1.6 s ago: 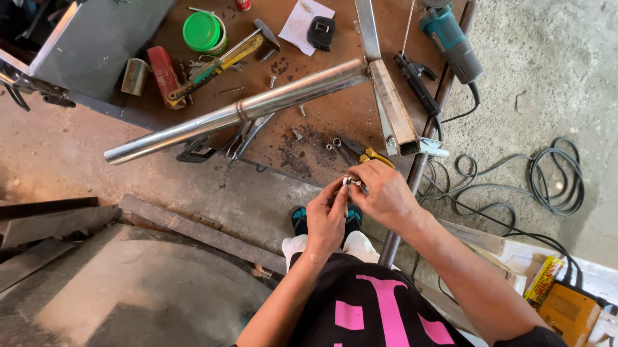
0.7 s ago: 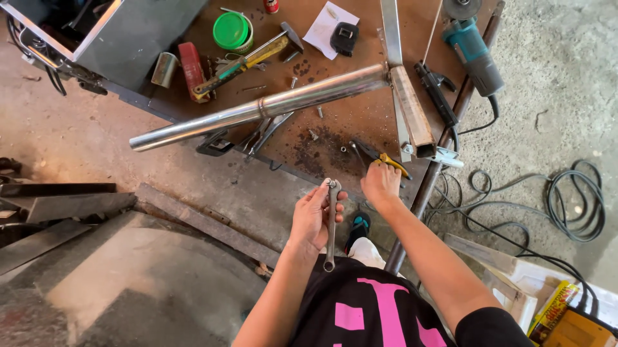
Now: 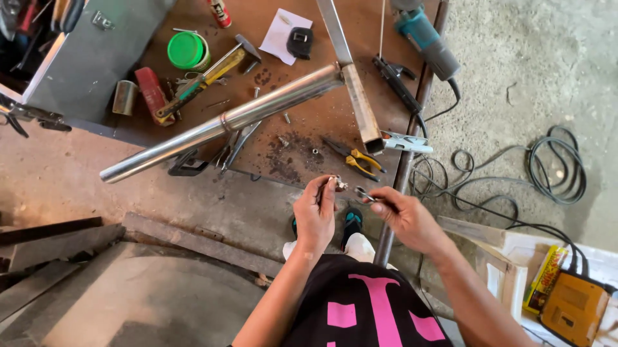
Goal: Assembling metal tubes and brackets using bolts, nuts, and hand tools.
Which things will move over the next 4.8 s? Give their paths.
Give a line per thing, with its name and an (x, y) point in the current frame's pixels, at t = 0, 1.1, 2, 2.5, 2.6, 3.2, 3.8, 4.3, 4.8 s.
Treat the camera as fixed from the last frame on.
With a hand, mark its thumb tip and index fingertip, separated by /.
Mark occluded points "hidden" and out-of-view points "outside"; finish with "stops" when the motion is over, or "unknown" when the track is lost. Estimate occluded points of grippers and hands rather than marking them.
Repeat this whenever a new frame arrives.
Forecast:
shiny silver combination wrench: (322, 192) (335, 192) (346, 207) (338, 206) (336, 203) hidden hidden hidden (311, 195)
dark steel wrench: (375, 200) (383, 194) (371, 211) (367, 206) (369, 202) (368, 214) (376, 203) (365, 202) (349, 179)
steel bolt with nuts threaded on: (340, 183) (361, 189) (361, 199) (355, 198) (353, 194) (359, 212) (351, 202) (344, 186) (326, 186)
left hand: (332, 184)/(333, 180) (354, 184)/(354, 182) (353, 200)/(348, 192) (348, 194)/(343, 190) (347, 192)/(341, 188) (354, 208)/(353, 205) (343, 198)/(344, 196) (336, 185)/(332, 180) (320, 185)/(322, 187)
right hand: (372, 208)/(369, 200) (376, 197)/(376, 200) (359, 207)/(367, 197) (353, 202)/(358, 200) (358, 203)/(364, 197) (376, 223)/(364, 210) (363, 208)/(357, 204) (366, 203)/(356, 212) (347, 187)/(349, 174)

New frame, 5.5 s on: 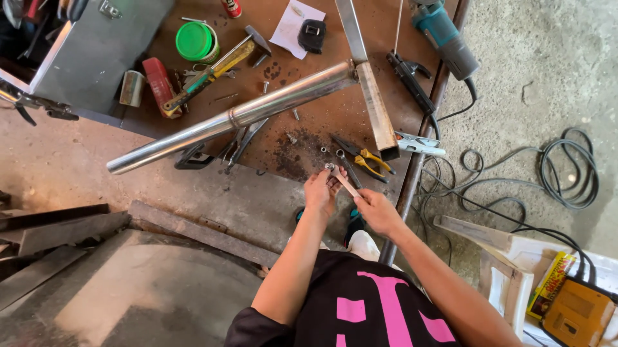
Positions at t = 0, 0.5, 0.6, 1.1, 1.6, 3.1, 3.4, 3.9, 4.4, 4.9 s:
shiny silver combination wrench: (346, 183) (348, 179) (343, 170) (332, 146) stops
steel bolt with nuts threaded on: (329, 167) (301, 168) (303, 167) (342, 166) (393, 178) (404, 138) (403, 139) (387, 137) (384, 136) (388, 132)
small steel hex nut: (323, 149) (323, 149) (323, 149) (323, 149) (338, 145) hidden hidden hidden hidden hidden
left hand: (327, 168)/(332, 167) (309, 162)/(310, 165) (309, 164)/(305, 164) (336, 161)/(342, 176) (326, 146)/(326, 142) (388, 161)/(387, 147) (386, 165)/(386, 145) (384, 168)/(378, 140) (387, 170)/(381, 140) (392, 172)/(375, 139)
right hand: (356, 199)/(354, 199) (352, 190)/(356, 189) (350, 182)/(354, 179) (347, 171)/(349, 163) (398, 185)/(394, 175) (411, 146)/(409, 128) (408, 148)/(409, 130) (399, 141)/(391, 133) (397, 124)/(399, 149) (403, 124)/(388, 122)

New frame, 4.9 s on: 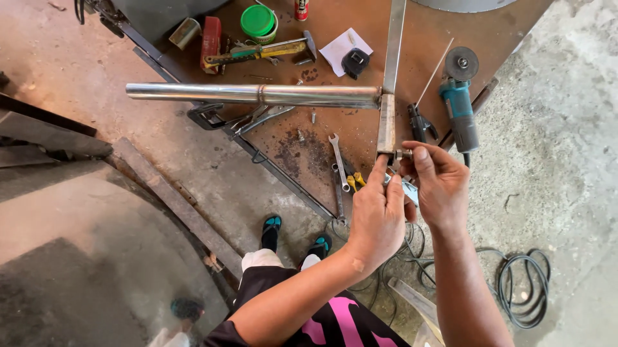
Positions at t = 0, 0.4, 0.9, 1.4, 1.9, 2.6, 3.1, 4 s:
left hand: (398, 178)/(393, 150) (402, 179)/(395, 153) (402, 182)/(395, 154) (405, 183)/(394, 155) (405, 185)/(395, 157) (401, 183)/(395, 159) (401, 181)/(394, 155) (413, 190)/(390, 161)
right hand: (418, 150)/(407, 145) (414, 164)/(412, 157) (417, 160)/(408, 164) (424, 149)/(411, 164) (419, 148)/(415, 173) (417, 154)/(417, 174) (418, 149)/(416, 173) (428, 150)/(416, 173)

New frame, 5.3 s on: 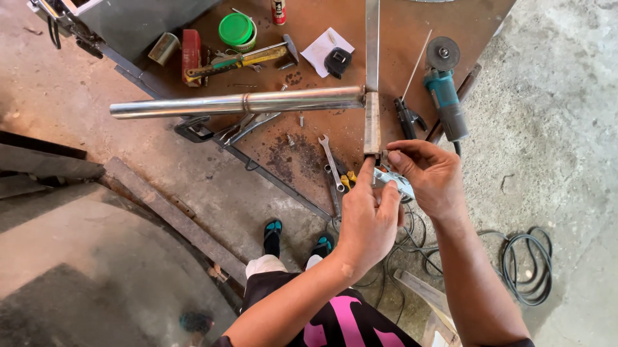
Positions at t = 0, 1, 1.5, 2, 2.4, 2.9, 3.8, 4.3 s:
steel bolt with nuts threaded on: (385, 154) (384, 155) (385, 154) (392, 155) (393, 155) (389, 155) (396, 161) (396, 161)
left hand: (393, 185)/(379, 155) (391, 189)/(375, 157) (390, 188)/(376, 154) (392, 189)/(378, 155) (392, 192)/(374, 154) (390, 191)/(374, 160) (342, 218)/(339, 193) (337, 229)/(325, 229)
right hand: (394, 157)/(392, 146) (385, 156)/(388, 156) (391, 156)/(387, 156) (389, 158)/(386, 148) (391, 163)/(389, 151) (391, 150)/(393, 168) (408, 188)/(400, 199) (396, 206)/(386, 209)

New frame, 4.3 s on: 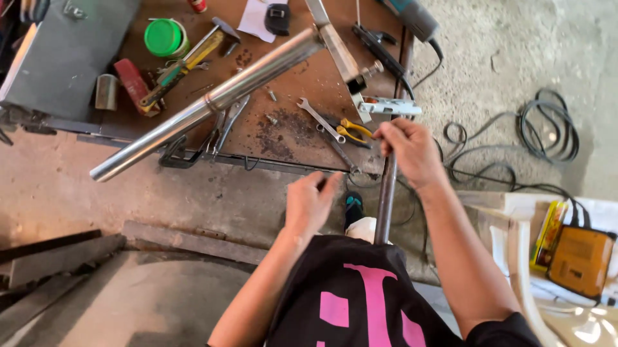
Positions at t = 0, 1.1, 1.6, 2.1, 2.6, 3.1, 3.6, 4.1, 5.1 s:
steel bolt with nuts threaded on: (373, 69) (373, 69) (354, 60) (351, 58) (358, 66) (364, 71) (363, 70) (355, 71) (360, 66)
left hand: (341, 176)/(330, 182) (329, 82)/(314, 56) (328, 79)/(313, 55) (327, 81)/(313, 57) (358, 121)/(326, 85) (367, 114)/(347, 78) (367, 113)/(354, 80) (364, 107)/(360, 82) (362, 110)/(354, 87)
right hand: (387, 126)/(379, 134) (368, 69)/(364, 55) (339, 70)/(334, 42) (340, 71)/(336, 50) (352, 71)/(347, 57) (353, 75)/(353, 69) (357, 60)/(366, 83) (352, 65)/(363, 76) (356, 69)/(354, 79)

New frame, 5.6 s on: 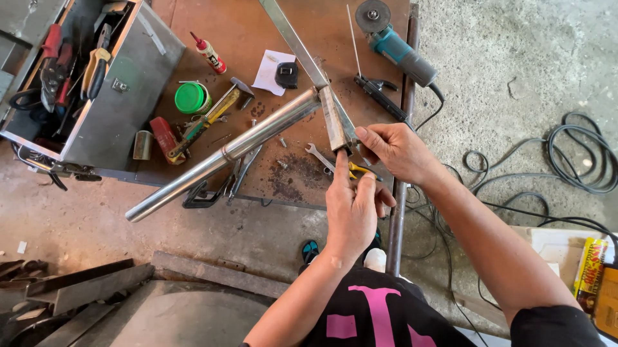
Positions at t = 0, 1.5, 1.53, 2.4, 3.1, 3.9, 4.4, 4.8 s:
steel bolt with nuts threaded on: (354, 143) (354, 141) (354, 141) (355, 142) (377, 137) (404, 125) (403, 131) (386, 141)
left hand: (366, 174)/(353, 147) (368, 173)/(346, 143) (367, 173)/(346, 144) (371, 168)/(349, 144) (377, 160)/(353, 143) (402, 153)/(373, 141) (399, 161)/(373, 150) (399, 162)/(377, 149)
right hand: (359, 131)/(371, 158) (361, 141)/(358, 136) (361, 141)/(357, 136) (361, 135)/(366, 155) (387, 144)/(379, 132) (411, 132)/(408, 117) (407, 139)/(408, 122) (397, 144)/(393, 134)

